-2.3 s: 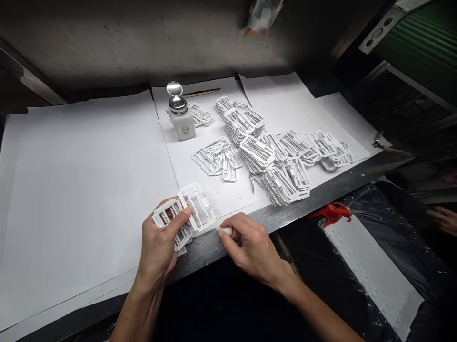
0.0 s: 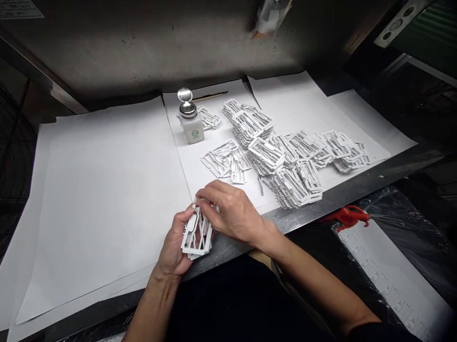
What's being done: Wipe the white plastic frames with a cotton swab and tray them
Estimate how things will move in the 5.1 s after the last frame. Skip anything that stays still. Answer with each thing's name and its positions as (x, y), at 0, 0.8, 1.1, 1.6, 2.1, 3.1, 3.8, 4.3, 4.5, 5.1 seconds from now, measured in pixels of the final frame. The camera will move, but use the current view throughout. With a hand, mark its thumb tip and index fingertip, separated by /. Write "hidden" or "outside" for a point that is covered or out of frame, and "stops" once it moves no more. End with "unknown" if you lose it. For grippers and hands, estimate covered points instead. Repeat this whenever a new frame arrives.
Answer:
stack of white plastic frames: (196, 237) (195, 232) (197, 229) (196, 225) (197, 230) (201, 241) (195, 229) (193, 230) (191, 222) (196, 227)
white cotton swab: (199, 201) (216, 220) (215, 257) (196, 251) (214, 254) hidden hidden hidden (237, 196) (228, 201)
white plastic frame: (198, 231) (199, 225) (199, 223) (199, 221) (199, 223) (198, 238) hidden hidden hidden hidden
white plastic frame: (214, 164) (214, 164) (214, 164) (214, 164) (214, 164) (214, 164) (214, 164) (212, 167) (215, 179) (226, 226)
left hand: (194, 209)/(206, 206) (192, 207)/(206, 200) (190, 207)/(205, 197) (187, 204)/(206, 198) (190, 203)/(206, 195) (201, 205)/(223, 209) (203, 212)/(213, 201) (204, 214)/(208, 204) (204, 211)/(202, 198) (218, 225)/(212, 207)
right hand: (207, 197)/(201, 197) (217, 224)/(210, 220) (217, 262)/(208, 261) (196, 256)/(191, 252) (214, 255)/(208, 256) (230, 224)/(215, 216) (238, 183)/(240, 177) (224, 171)/(227, 172) (227, 186)/(231, 192) (228, 206)/(224, 195)

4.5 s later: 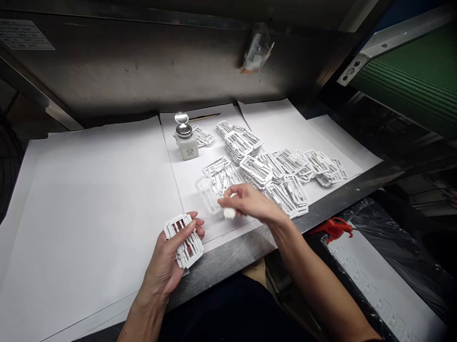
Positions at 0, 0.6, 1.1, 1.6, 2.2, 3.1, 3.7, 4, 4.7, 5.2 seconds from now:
stack of white plastic frames: (184, 240) (189, 245) (190, 249) (167, 256) (170, 264) (178, 267) (184, 267) (179, 262) (175, 254) (174, 251)
white cotton swab: (229, 212) (221, 218) (213, 223) (186, 124) (183, 124) (175, 233) (192, 216) (191, 224) (196, 223) (197, 234)
white plastic frame: (208, 196) (219, 243) (218, 250) (193, 247) (184, 253) (180, 257) (187, 252) (190, 254) (193, 248) (189, 243)
left hand: (197, 228)/(195, 215) (211, 242)/(205, 224) (211, 243)/(207, 228) (184, 240)/(185, 227) (177, 241)/(188, 227) (177, 236)/(186, 235) (184, 235)/(196, 233) (182, 239)/(191, 227) (195, 241)/(191, 220) (185, 228)/(193, 219)
right hand: (219, 202)/(223, 208) (221, 222)/(217, 211) (213, 224)/(207, 220) (188, 124)/(188, 124) (189, 124)/(186, 126) (179, 232)/(171, 232) (191, 223)/(186, 224) (193, 227)/(189, 227) (199, 227)/(192, 227) (196, 236)/(191, 232)

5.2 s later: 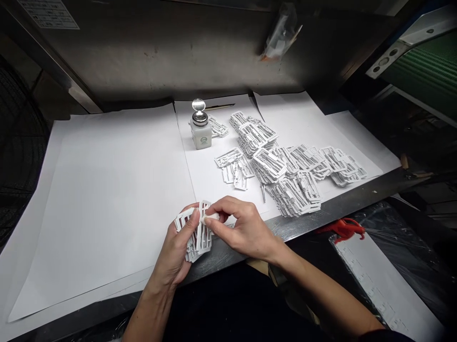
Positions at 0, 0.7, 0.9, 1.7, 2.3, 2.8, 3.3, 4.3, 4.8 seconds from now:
stack of white plastic frames: (189, 233) (178, 223) (177, 224) (178, 227) (183, 231) (182, 231) (188, 234) (189, 218) (184, 228)
white cotton swab: (211, 219) (205, 231) (215, 245) (221, 237) (220, 209) (217, 219) (222, 205) (224, 238) (230, 252)
white plastic frame: (204, 226) (195, 218) (194, 239) (191, 223) (197, 225) (201, 223) (204, 230) (209, 217) (216, 224)
left hand: (200, 213)/(207, 205) (191, 209)/(189, 199) (177, 209)/(185, 198) (176, 211)/(186, 200) (182, 213)/(191, 202) (188, 217)/(193, 203) (188, 218)/(194, 204) (205, 207)/(196, 198) (201, 214)/(199, 203)
right hand: (211, 220)/(206, 216) (206, 237)/(202, 233) (212, 247)/(208, 244) (221, 235)/(216, 233) (222, 214)/(216, 209) (216, 220)/(212, 221) (220, 208)/(217, 205) (219, 242)/(220, 242) (226, 244)/(230, 248)

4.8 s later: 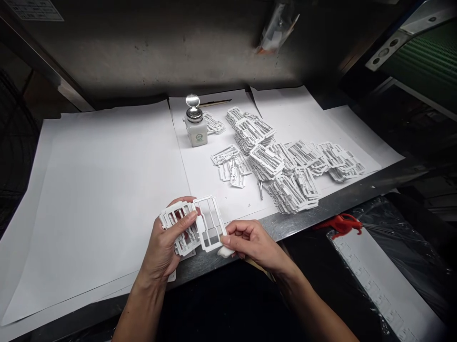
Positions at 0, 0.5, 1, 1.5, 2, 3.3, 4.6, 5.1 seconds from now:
stack of white plastic frames: (179, 227) (181, 227) (180, 226) (175, 223) (177, 221) (168, 222) (171, 217) (171, 217)
white cotton swab: (226, 251) (237, 212) (230, 200) (230, 203) (227, 214) (228, 232) (211, 245) (216, 238)
white plastic frame: (211, 223) (212, 226) (209, 232) (207, 225) (207, 222) (198, 218) (204, 222) (203, 223)
left hand: (195, 213)/(193, 202) (202, 218)/(196, 206) (202, 220)/(195, 209) (198, 217)/(189, 205) (199, 213)/(188, 203) (188, 209)/(176, 203) (190, 205)/(182, 197) (191, 206)/(182, 197)
right hand: (221, 242)/(225, 246) (231, 216)/(231, 213) (228, 202)/(225, 197) (231, 206)/(227, 205) (227, 217)/(224, 216) (222, 236)/(217, 236) (212, 247)/(205, 246) (212, 237)/(209, 238)

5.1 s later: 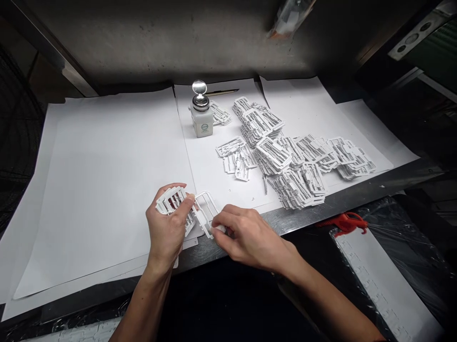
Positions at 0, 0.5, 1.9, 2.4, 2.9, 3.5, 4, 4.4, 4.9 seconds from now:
stack of white plastic frames: (174, 206) (173, 205) (194, 223) (190, 216) (188, 220) (182, 210) (198, 224) stops
white cotton swab: (218, 229) (228, 242) (243, 183) hidden hidden hidden (240, 212) (230, 189) (235, 195)
white plastic frame: (206, 214) (208, 213) (193, 222) hidden hidden hidden hidden hidden hidden
white plastic frame: (230, 147) (230, 147) (230, 147) (230, 147) (227, 147) (225, 136) (218, 218) (211, 221) (209, 219)
left hand: (194, 196)/(186, 187) (192, 194)/(184, 185) (198, 207)/(211, 199) (196, 207)/(202, 192) (200, 209)/(202, 197) (202, 202)/(196, 189) (211, 214)/(216, 202) (209, 218)/(215, 206) (207, 213)/(215, 205)
right hand: (216, 227)/(212, 228) (226, 243)/(224, 247) (242, 187)/(237, 179) (251, 168)/(250, 170) (219, 152)/(223, 148) (229, 150)/(228, 147) (236, 197)/(230, 199) (226, 193)/(222, 183) (234, 196)/(229, 191)

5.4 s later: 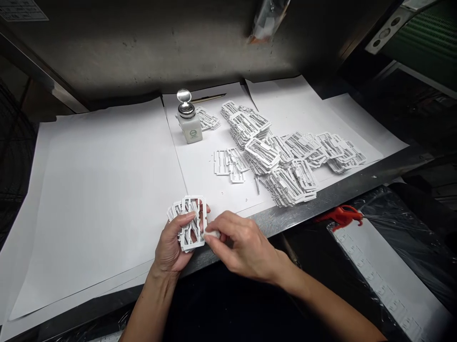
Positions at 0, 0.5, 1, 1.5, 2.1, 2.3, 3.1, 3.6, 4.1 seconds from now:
white cotton swab: (212, 235) (212, 238) (212, 234) (215, 231) (220, 234) (215, 244) (210, 195) (190, 198) (185, 204)
white plastic frame: (193, 222) (192, 221) (190, 220) (196, 212) (203, 208) (198, 214) (190, 229) stops
left hand: (194, 213)/(200, 203) (180, 203)/(200, 202) (176, 205)/(195, 201) (187, 199)/(198, 200) (189, 208)/(189, 190) (184, 210)/(192, 194) (175, 213)/(194, 206) (170, 210)/(191, 205) (170, 205)/(192, 206)
right hand: (212, 238)/(205, 235) (208, 243)/(203, 239) (214, 238)/(209, 234) (213, 236)/(209, 227) (219, 220)/(218, 229) (212, 228)/(209, 237) (208, 196)/(203, 195) (188, 201)/(184, 197) (183, 207)/(180, 205)

